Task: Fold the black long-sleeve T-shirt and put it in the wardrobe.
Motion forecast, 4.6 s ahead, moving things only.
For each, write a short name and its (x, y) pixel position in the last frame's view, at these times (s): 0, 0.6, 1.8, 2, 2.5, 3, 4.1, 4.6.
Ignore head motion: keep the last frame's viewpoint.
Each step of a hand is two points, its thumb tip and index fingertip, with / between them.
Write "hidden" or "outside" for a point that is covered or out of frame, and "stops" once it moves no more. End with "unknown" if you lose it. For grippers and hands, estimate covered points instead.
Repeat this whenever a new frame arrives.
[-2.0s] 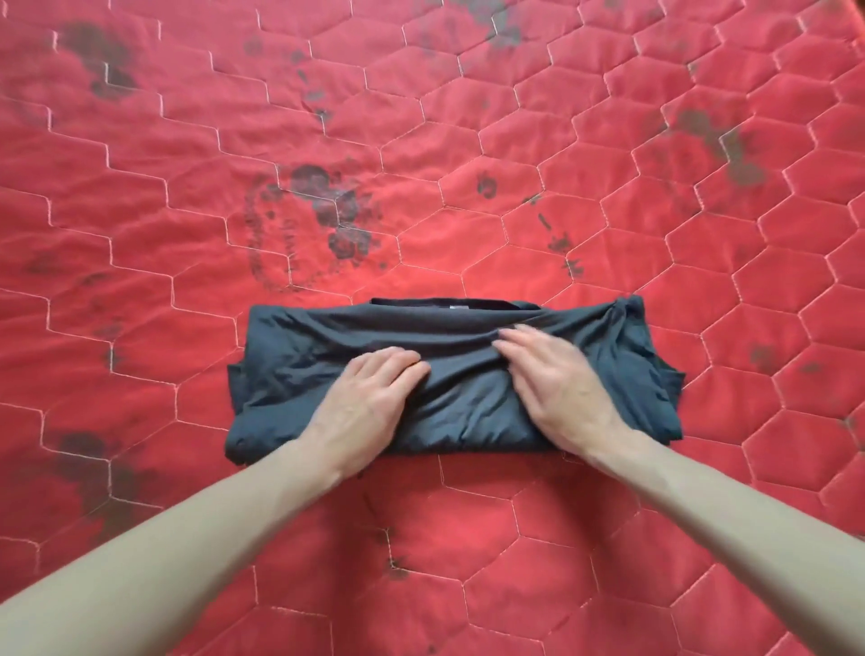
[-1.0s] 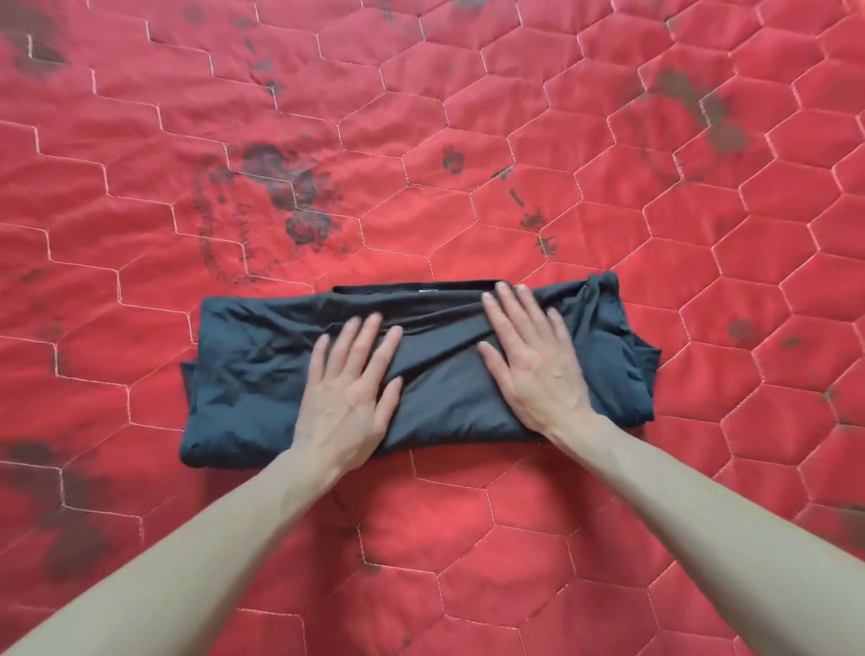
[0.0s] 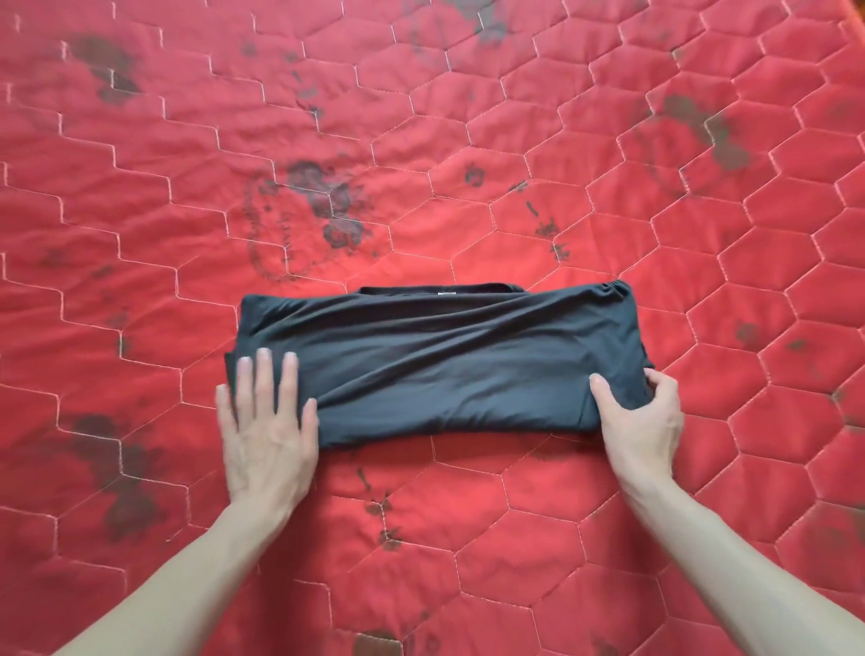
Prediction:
black long-sleeve T-shirt: (439, 365) (412, 362) (329, 366) (335, 364) (338, 364) (338, 365) (183, 384) hidden
left hand: (306, 404)/(283, 357) (429, 391)/(433, 373) (224, 361)/(223, 323) (324, 383)/(327, 346) (312, 345)/(286, 305) (272, 364)/(227, 374) outside unknown
right hand: (594, 377)/(637, 375) (554, 328)/(553, 324) (372, 391)/(382, 344) (366, 396)/(380, 347) (357, 350)/(372, 303) (400, 350)/(433, 319) unknown

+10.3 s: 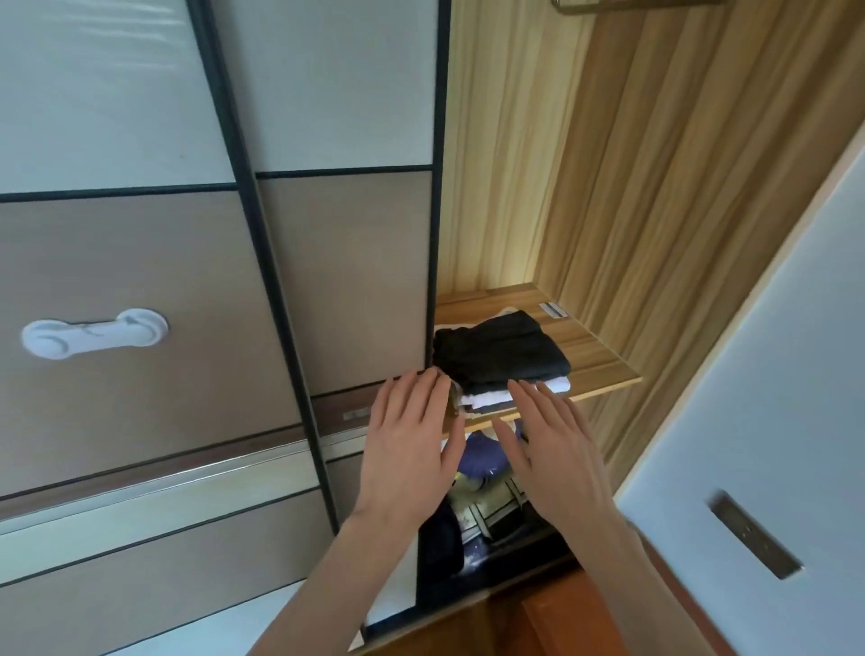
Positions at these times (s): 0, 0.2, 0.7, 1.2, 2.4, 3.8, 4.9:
sliding wardrobe door with white child lock: (122, 352) (122, 352) (122, 352) outside (49, 291) (377, 265) (499, 258)
left hand: (456, 416)/(440, 383) (402, 437)/(388, 397) (53, 539)/(26, 484) outside (100, 353)/(54, 282) (393, 313)/(378, 256) (443, 310)/(434, 258)
right hand: (499, 421)/(514, 389) (479, 439)/(498, 403) (236, 482)/(271, 401) outside (236, 303)/(251, 230) (487, 264)/(519, 203) (595, 249)/(635, 194)

